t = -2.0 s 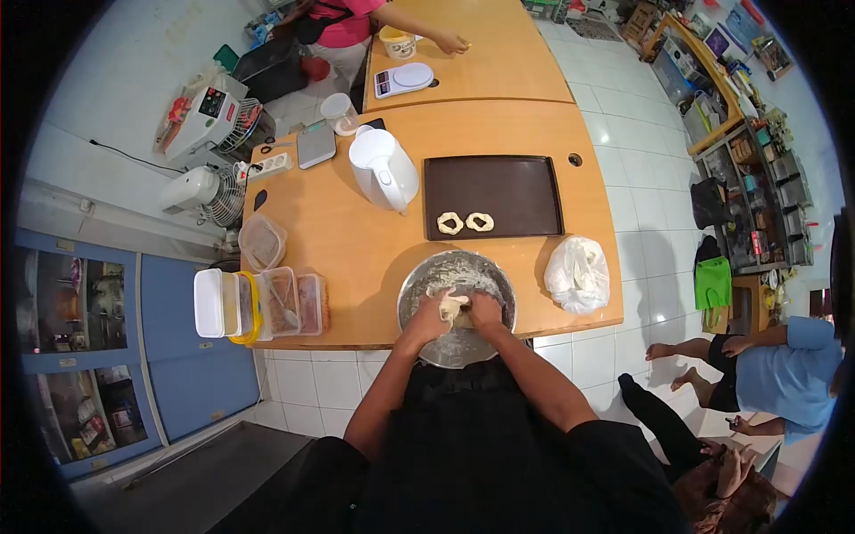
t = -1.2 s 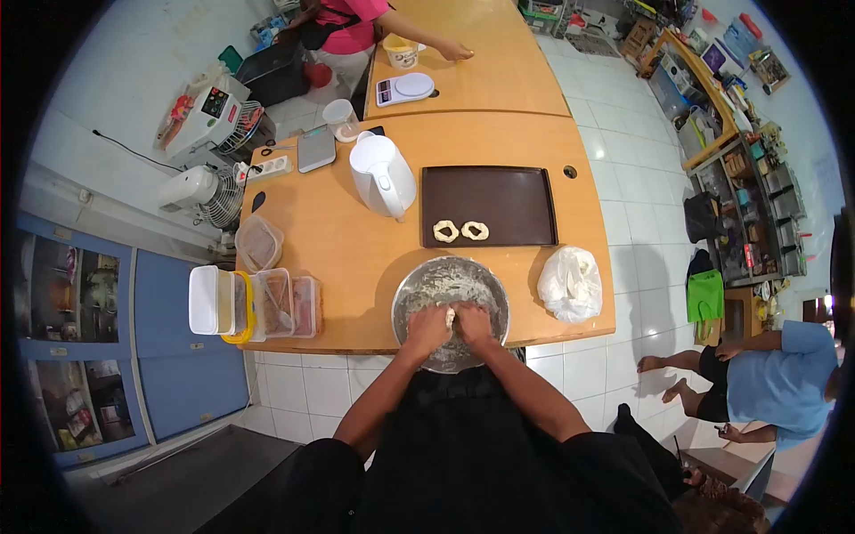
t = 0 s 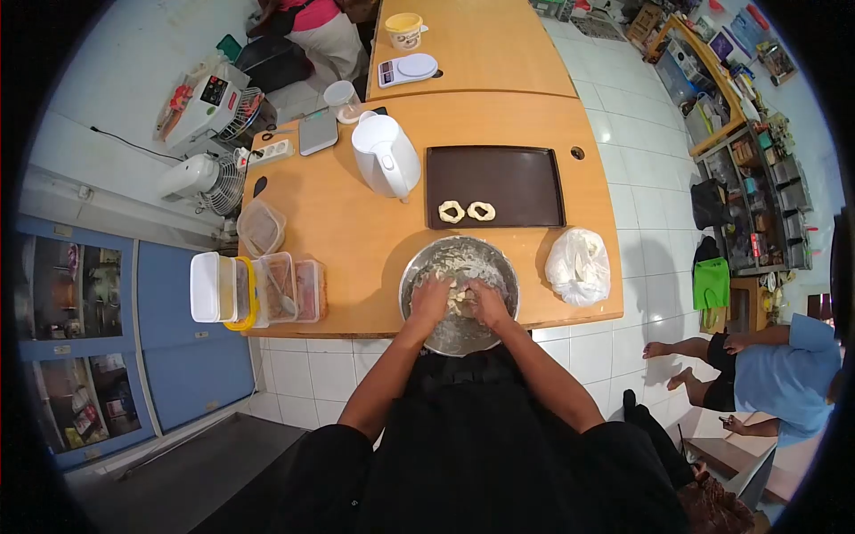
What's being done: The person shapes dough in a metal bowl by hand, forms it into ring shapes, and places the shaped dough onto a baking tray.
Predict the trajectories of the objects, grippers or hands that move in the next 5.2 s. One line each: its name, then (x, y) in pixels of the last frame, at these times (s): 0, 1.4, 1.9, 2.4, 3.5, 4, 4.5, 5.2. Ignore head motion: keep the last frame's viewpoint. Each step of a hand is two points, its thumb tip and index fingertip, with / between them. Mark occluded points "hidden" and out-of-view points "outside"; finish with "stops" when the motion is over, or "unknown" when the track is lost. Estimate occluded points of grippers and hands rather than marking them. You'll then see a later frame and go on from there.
left hand: (445, 297)/(450, 283) (458, 291)/(455, 279) (457, 293)/(457, 284) (446, 293)/(452, 280) (455, 304)/(459, 279) (452, 300)/(447, 293) (448, 295)/(449, 285) (438, 287)/(440, 268)

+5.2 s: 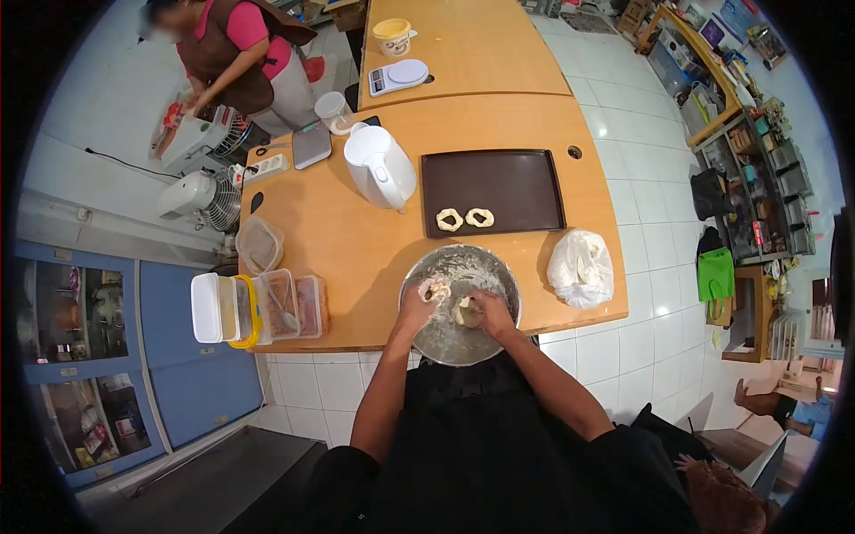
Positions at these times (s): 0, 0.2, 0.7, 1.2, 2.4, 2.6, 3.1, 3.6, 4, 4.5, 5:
left hand: (439, 298)/(440, 278) (441, 297)/(441, 283) (457, 309)/(456, 298) (445, 310)/(450, 299) (449, 286)/(444, 264) (460, 296)/(464, 286) (455, 288)/(456, 270) (494, 302)/(478, 273) (462, 296)/(461, 280) (453, 311)/(456, 297) (444, 314)/(447, 291)
right hand: (474, 312)/(469, 293) (474, 308)/(473, 292) (470, 312)/(468, 291) (469, 309)/(464, 300) (469, 282)/(464, 275) (484, 265)/(456, 266) (487, 270)/(458, 274) (489, 285)/(467, 278) (480, 301)/(479, 292) (469, 309)/(467, 295) (464, 308)/(469, 293)

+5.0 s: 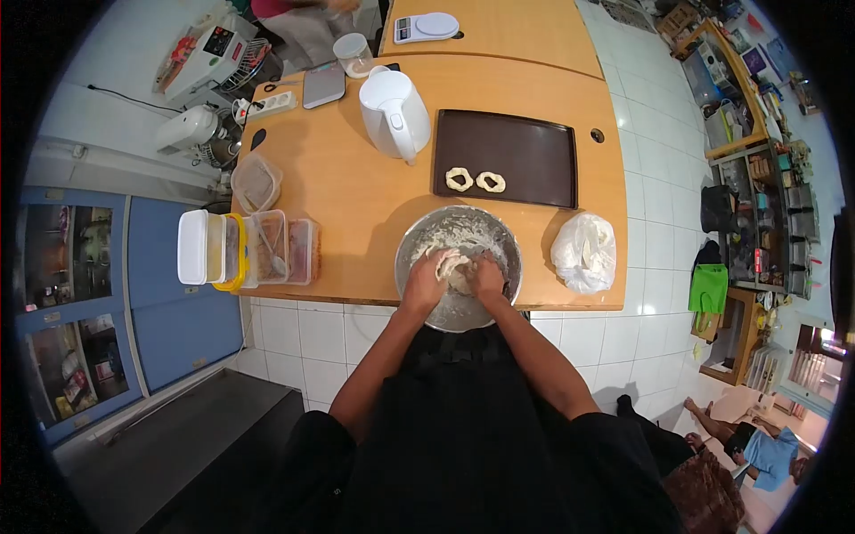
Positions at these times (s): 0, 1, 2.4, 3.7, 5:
left hand: (443, 276)/(450, 253) (455, 265)/(458, 249) (454, 241)/(442, 214) (478, 266)/(469, 231) (473, 285)/(475, 241)
right hand: (462, 272)/(469, 258) (480, 248)/(459, 245) (470, 245)/(443, 241) (484, 253)/(454, 246) (495, 243)/(465, 234)

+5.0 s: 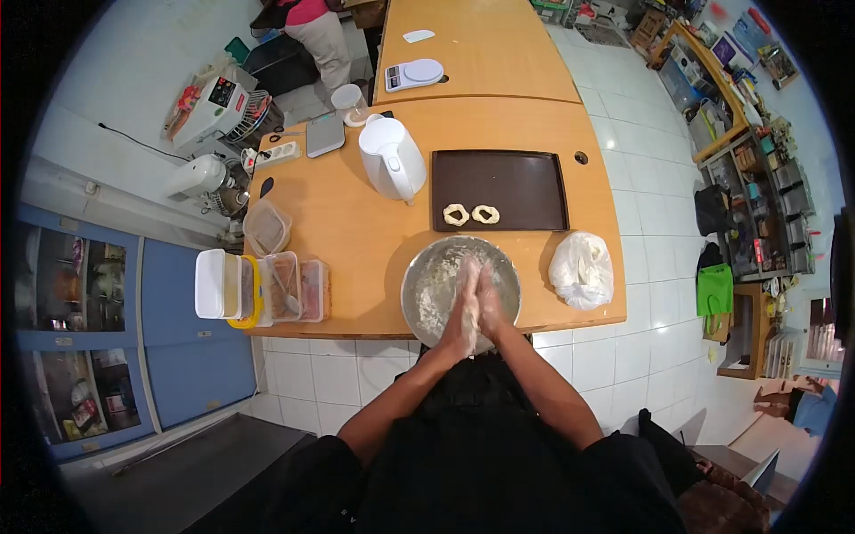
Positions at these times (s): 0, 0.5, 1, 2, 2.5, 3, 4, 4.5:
left hand: (471, 301)/(471, 263) (466, 283)/(457, 252) (472, 313)/(464, 272) (460, 287)/(455, 265) (454, 272)/(443, 249) (484, 304)/(476, 263) (474, 276)/(468, 240) (479, 287)/(465, 248)
right hand: (491, 265)/(464, 261) (482, 272)/(453, 268) (465, 278)/(443, 280) (476, 274)/(453, 272) (479, 283)/(449, 277) (489, 271)/(463, 266) (496, 257)/(460, 254) (492, 263)/(463, 263)

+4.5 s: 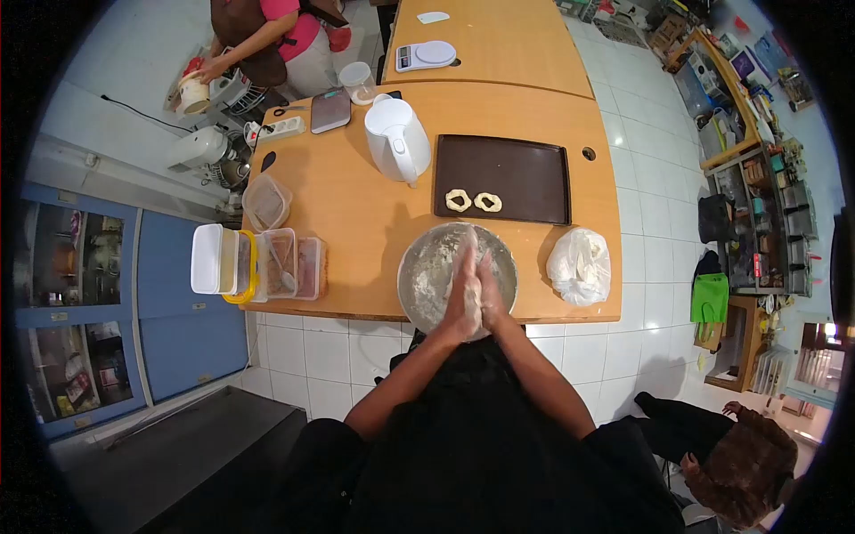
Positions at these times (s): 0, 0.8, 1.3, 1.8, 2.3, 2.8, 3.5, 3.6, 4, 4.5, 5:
left hand: (477, 278)/(466, 238) (467, 262)/(460, 230) (465, 260)/(454, 224) (471, 276)/(461, 238) (473, 288)/(472, 251) (464, 266)/(450, 231) (479, 291)/(474, 248) (466, 264)/(453, 226) (459, 253)/(445, 224) (440, 247)/(440, 229) (445, 246)/(430, 214)
right hand: (491, 254)/(462, 250) (490, 247)/(463, 236) (481, 260)/(454, 251) (480, 260)/(458, 253) (495, 246)/(465, 236) (488, 252)/(454, 243) (489, 245)/(461, 238) (477, 259)/(451, 252) (485, 250)/(455, 241) (476, 258)/(443, 252) (470, 259)/(441, 250)

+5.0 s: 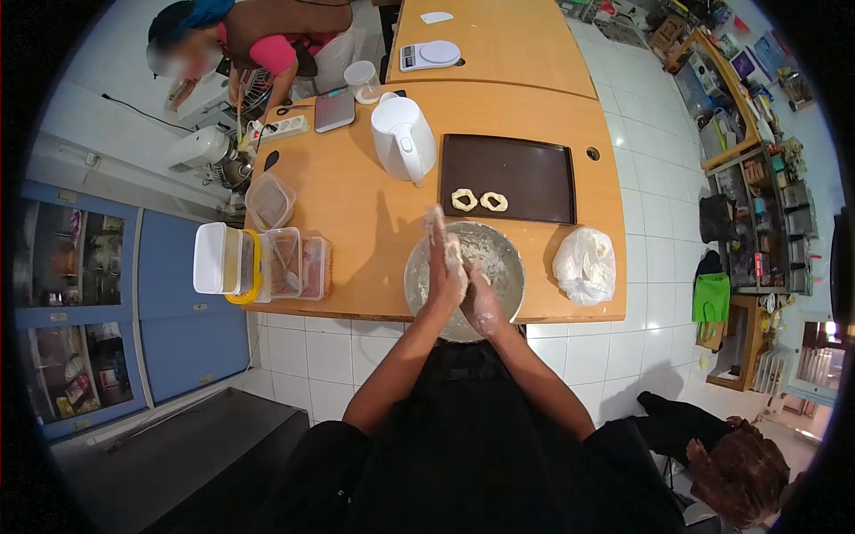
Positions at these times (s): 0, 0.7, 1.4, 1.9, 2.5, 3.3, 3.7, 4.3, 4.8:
left hand: (456, 244)/(440, 212) (461, 252)/(458, 228) (483, 284)/(475, 244) (468, 249)/(460, 221) (448, 275)/(452, 261) (461, 294)/(459, 277) (455, 293)/(452, 280) (458, 292)/(460, 278) (459, 287)/(461, 274)
right hand: (480, 258)/(450, 249) (490, 244)/(462, 234) (495, 248)/(467, 243) (482, 262)/(450, 258) (474, 273)/(459, 269) (467, 289)/(465, 283) (465, 287)/(464, 282) (468, 288)/(465, 285) (471, 284)/(468, 285)

